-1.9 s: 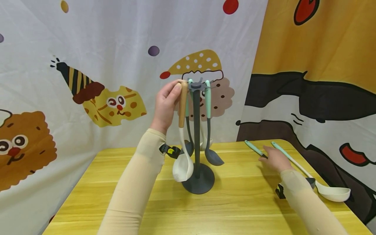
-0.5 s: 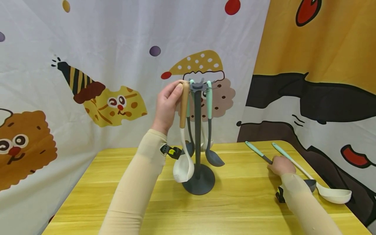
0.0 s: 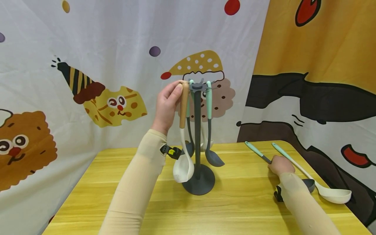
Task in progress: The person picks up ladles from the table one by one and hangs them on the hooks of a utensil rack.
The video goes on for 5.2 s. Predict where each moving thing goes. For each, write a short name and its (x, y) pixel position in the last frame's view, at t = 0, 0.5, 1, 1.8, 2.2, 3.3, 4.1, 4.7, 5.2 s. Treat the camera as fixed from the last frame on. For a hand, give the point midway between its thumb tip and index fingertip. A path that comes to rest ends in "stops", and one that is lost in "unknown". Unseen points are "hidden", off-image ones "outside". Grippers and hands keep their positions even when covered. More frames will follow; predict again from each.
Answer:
dark gray ladle with mint handle: (270, 162) (270, 163) (266, 163) (254, 153) (251, 150) (245, 141) (238, 133) (232, 130) (229, 130)
right hand: (273, 167) (276, 167) (269, 166) (257, 156) (253, 154) (247, 143) (239, 138) (232, 136) (228, 136)

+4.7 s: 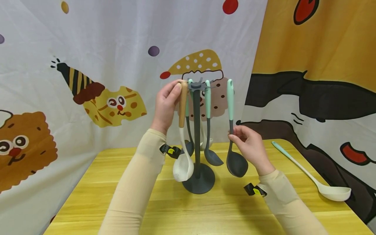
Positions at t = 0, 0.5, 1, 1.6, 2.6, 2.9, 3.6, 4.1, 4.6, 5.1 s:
dark gray ladle with mint handle: (231, 129) (228, 128) (222, 129) (217, 131) (212, 133) stops
right hand: (232, 135) (228, 135) (221, 137) (217, 139) (211, 142) (209, 141) (211, 141) (216, 143) (218, 146) (222, 151)

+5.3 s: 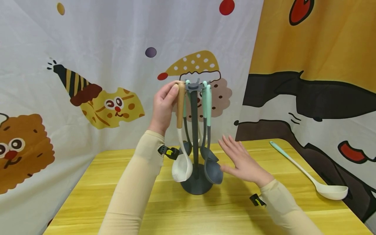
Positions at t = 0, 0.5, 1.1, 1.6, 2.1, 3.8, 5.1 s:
white ladle with mint handle: (304, 171) (304, 171) (304, 171) (304, 171) (304, 171) (304, 171) (297, 166)
right hand: (221, 154) (230, 156) (245, 158) (258, 157) (267, 157) (289, 158) (302, 172)

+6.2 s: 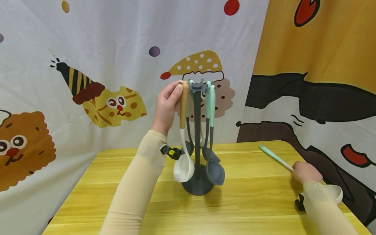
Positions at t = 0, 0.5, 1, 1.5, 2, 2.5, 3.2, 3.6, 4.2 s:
white ladle with mint handle: (294, 170) (285, 163) (274, 155) (269, 148) (263, 141) (257, 134) (243, 130) (238, 128) (226, 130)
right hand: (297, 173) (286, 165) (276, 157) (270, 150) (265, 144) (258, 139) (242, 136) (236, 135) (224, 139)

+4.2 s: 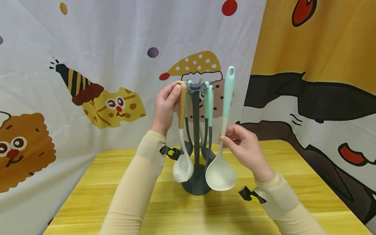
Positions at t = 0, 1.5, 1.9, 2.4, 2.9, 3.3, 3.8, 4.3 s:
white ladle with mint handle: (224, 130) (206, 143) (204, 145) (203, 145) stops
right hand: (223, 138) (205, 152) (204, 153) (202, 152) (204, 150) (210, 150) (219, 151) unknown

